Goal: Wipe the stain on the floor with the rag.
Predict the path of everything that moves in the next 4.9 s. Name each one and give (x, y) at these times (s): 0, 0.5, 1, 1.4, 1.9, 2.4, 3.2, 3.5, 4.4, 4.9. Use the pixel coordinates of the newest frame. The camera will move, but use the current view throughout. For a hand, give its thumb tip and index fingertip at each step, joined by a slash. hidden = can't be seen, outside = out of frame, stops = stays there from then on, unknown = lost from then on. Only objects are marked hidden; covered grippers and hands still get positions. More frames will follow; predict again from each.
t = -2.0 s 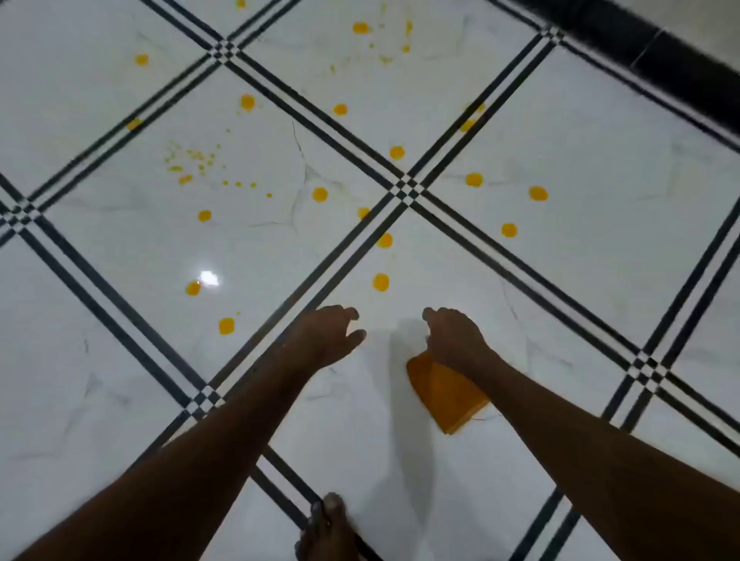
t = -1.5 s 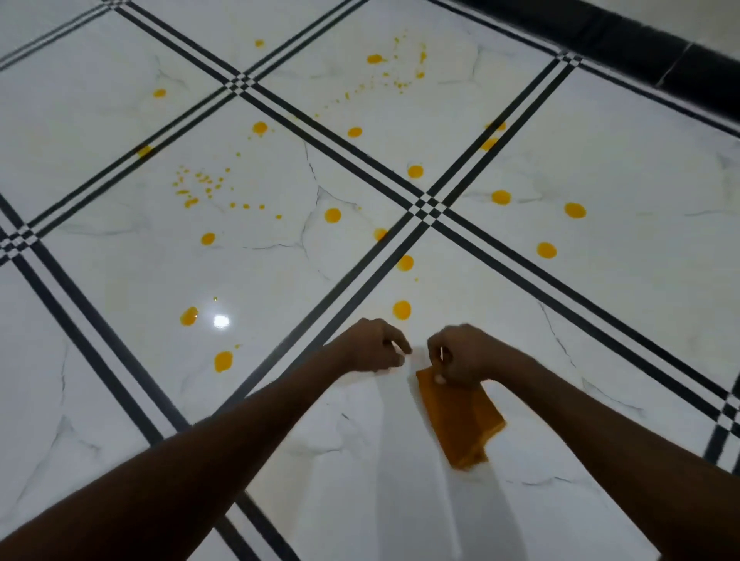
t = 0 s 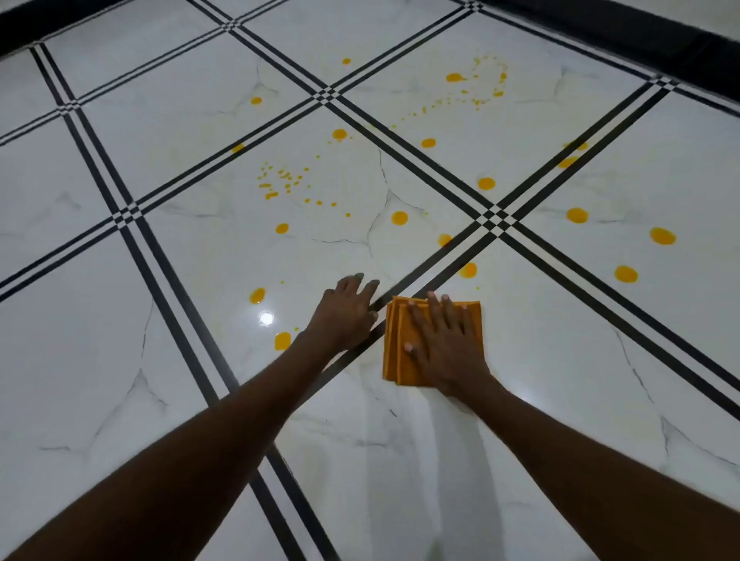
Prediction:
orange rag: (432, 342) (476, 290) (507, 299) (496, 265) (432, 272) (431, 290) (323, 297) (273, 339) (267, 302) (303, 253)
left hand: (374, 311)/(371, 281) (374, 300)/(362, 265) (381, 298)/(368, 268) (381, 302)/(369, 259) (370, 305)/(369, 261) (310, 284)/(311, 268) (226, 352)/(192, 319) (228, 352)/(191, 312) (218, 310)/(193, 282) (243, 295)/(215, 253)
right hand: (407, 341)/(418, 302) (453, 294)/(476, 260) (481, 293)/(520, 271) (469, 261)/(504, 237) (413, 273)/(430, 240) (411, 298)/(428, 260) (301, 313)/(312, 275) (250, 358)/(257, 311) (248, 310)/(248, 275) (288, 261)/(290, 233)

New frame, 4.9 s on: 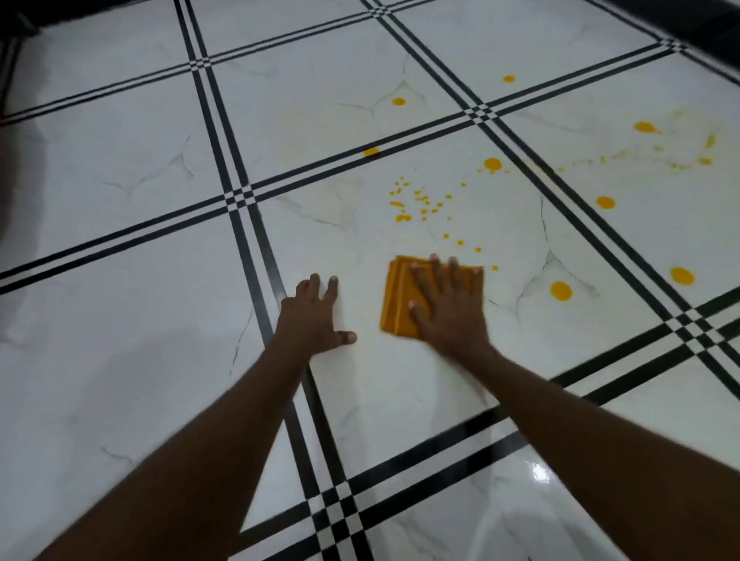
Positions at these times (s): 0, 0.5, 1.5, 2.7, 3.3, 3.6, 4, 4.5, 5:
orange rag: (432, 301) (480, 276) (556, 320) (691, 309) (648, 328) (720, 368) (715, 307) (739, 337) outside
left hand: (354, 333)/(332, 273) (352, 333)/(330, 272) (461, 349)/(440, 303) (528, 309)/(502, 282) (555, 306)/(553, 271) (566, 327)/(556, 271) (568, 322)/(554, 260) (608, 331)/(591, 258) (681, 372)/(679, 304)
right hand: (415, 307)/(421, 271) (455, 279)/(467, 253) (531, 325)/(542, 284) (712, 279)/(699, 267) (626, 316)/(635, 302) (679, 347)/(710, 320) (688, 290)/(697, 265) (697, 316)/(721, 291) outside

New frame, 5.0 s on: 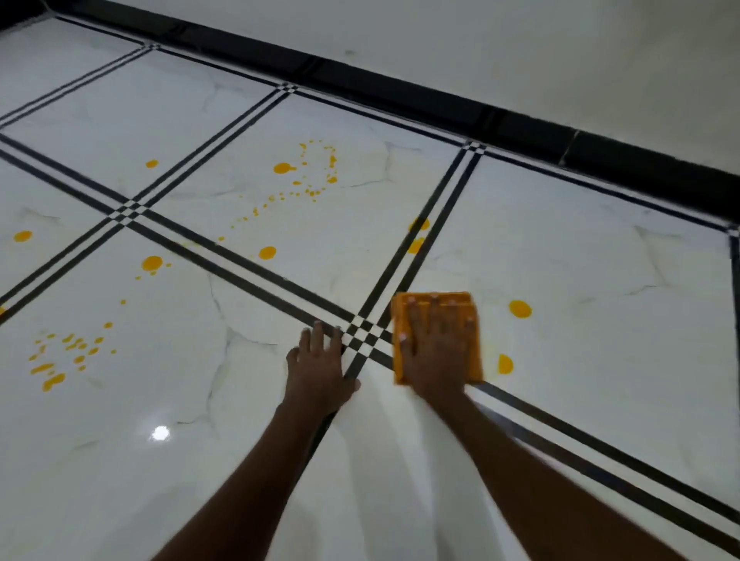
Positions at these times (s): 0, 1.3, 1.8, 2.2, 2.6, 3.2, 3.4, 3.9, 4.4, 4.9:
orange rag: (437, 338) (518, 378) (491, 407) (463, 353) (425, 302) (379, 266) (435, 231) (400, 238) (329, 231) (308, 241)
left hand: (359, 380)/(335, 322) (354, 391)/(337, 332) (344, 389)/(331, 343) (316, 367)/(302, 322) (312, 316)/(306, 282) (338, 302)/(327, 265) (335, 302)/(324, 262) (276, 312)/(244, 275) (250, 330)/(208, 289) (222, 344)/(184, 297)
right hand: (406, 332)/(418, 300) (488, 359)/(516, 336) (458, 379)/(494, 357) (425, 343)/(449, 315) (392, 293)/(417, 280) (347, 274)/(354, 244) (406, 222)/(424, 208) (371, 234)/(384, 216) (296, 237)/(308, 215) (270, 251)/(288, 228)

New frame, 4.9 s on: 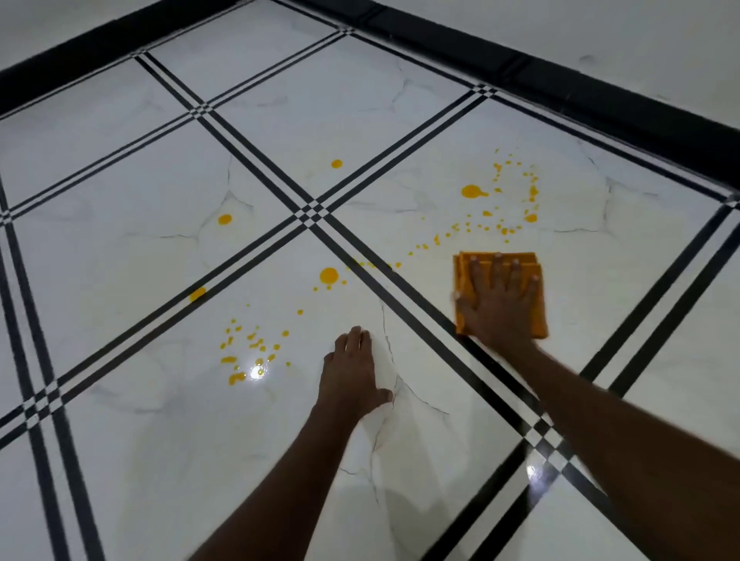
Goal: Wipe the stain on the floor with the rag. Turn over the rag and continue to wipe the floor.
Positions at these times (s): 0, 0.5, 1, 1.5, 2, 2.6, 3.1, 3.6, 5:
orange rag: (499, 295) (443, 288) (497, 163) (547, 125) (462, 184) (527, 78) (459, 163) (347, 249) (244, 321)
left hand: (393, 393)/(363, 328) (405, 287)/(396, 280) (514, 118)/(500, 137) (531, 94)/(493, 93) (459, 122)/(433, 102) (454, 0)/outside (401, 84)/(377, 115) (300, 272)/(302, 258) (162, 368)/(141, 341)
right hand: (455, 297)/(474, 270) (440, 255)/(438, 274) (529, 93)/(502, 108) outside (517, 153)/(516, 151) outside (552, 100)/(558, 103) (393, 266)/(388, 254) (219, 340)/(231, 296)

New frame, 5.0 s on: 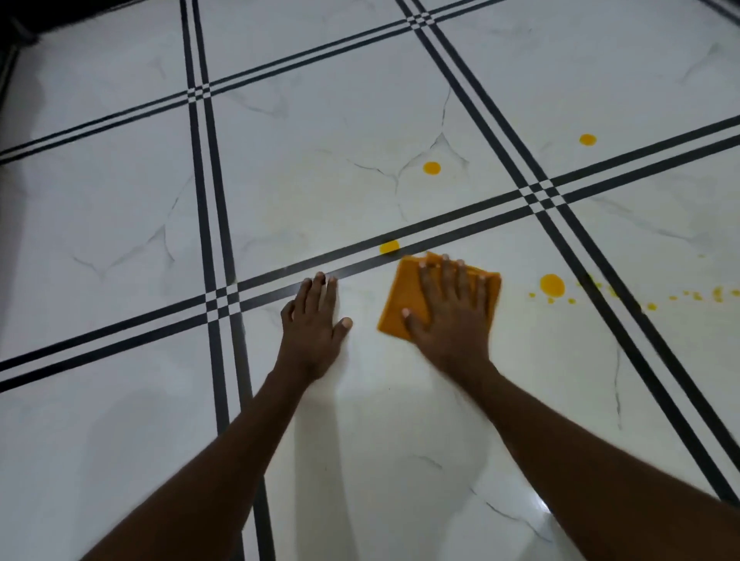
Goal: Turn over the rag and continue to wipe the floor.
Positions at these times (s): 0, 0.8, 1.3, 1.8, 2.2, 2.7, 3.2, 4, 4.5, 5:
orange rag: (441, 301) (420, 341) (404, 318) (399, 279) (376, 280) (377, 303) (436, 263) (536, 295) (541, 264) (479, 220)
left hand: (344, 317)/(327, 278) (320, 305)/(300, 274) (325, 298)/(304, 263) (320, 298)/(306, 260) (319, 300)/(307, 259) (312, 297)/(305, 256) (379, 266)/(370, 232) (458, 256)/(446, 212) (439, 249)/(433, 213) (417, 246)/(401, 194)
right hand: (409, 311)/(433, 267) (389, 354)/(405, 301) (375, 331)/(393, 280) (372, 292)/(375, 246) (350, 289)/(358, 243) (346, 319)/(348, 267) (408, 273)/(417, 227) (498, 295)/(524, 252) (509, 264)/(527, 227) (440, 227)/(451, 188)

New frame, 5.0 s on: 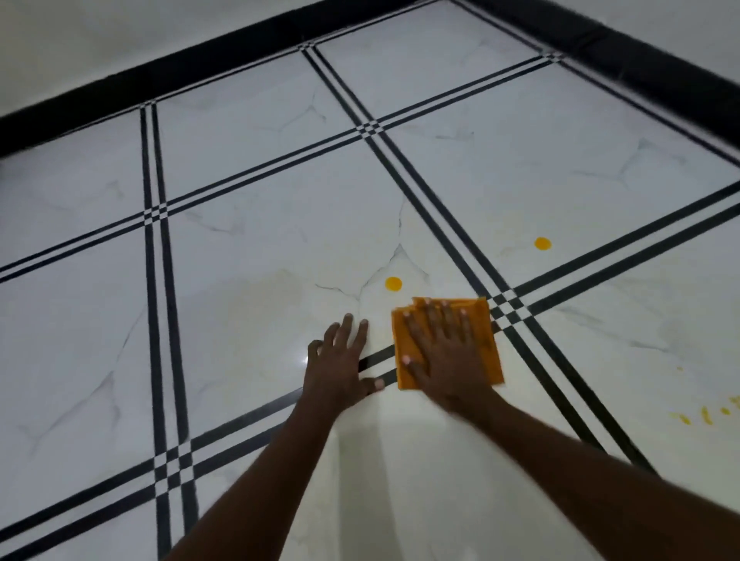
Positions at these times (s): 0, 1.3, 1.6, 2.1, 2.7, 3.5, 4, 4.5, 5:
orange rag: (446, 344) (452, 347) (535, 344) (574, 354) (618, 367) (726, 391) outside outside (707, 301)
left hand: (385, 378)/(362, 319) (384, 381)/(346, 318) (410, 347)/(404, 328) (476, 363)/(460, 307) (477, 361)/(464, 325) (549, 356)/(530, 297) (665, 420)/(640, 335) (652, 377)/(651, 314) (644, 377)/(658, 309)
right hand: (406, 354)/(413, 310) (417, 343)/(435, 304) (534, 335)/(566, 317) (607, 334)/(608, 334) (618, 400)/(619, 379) (678, 376)/(698, 339) outside outside (672, 288)/(689, 259)

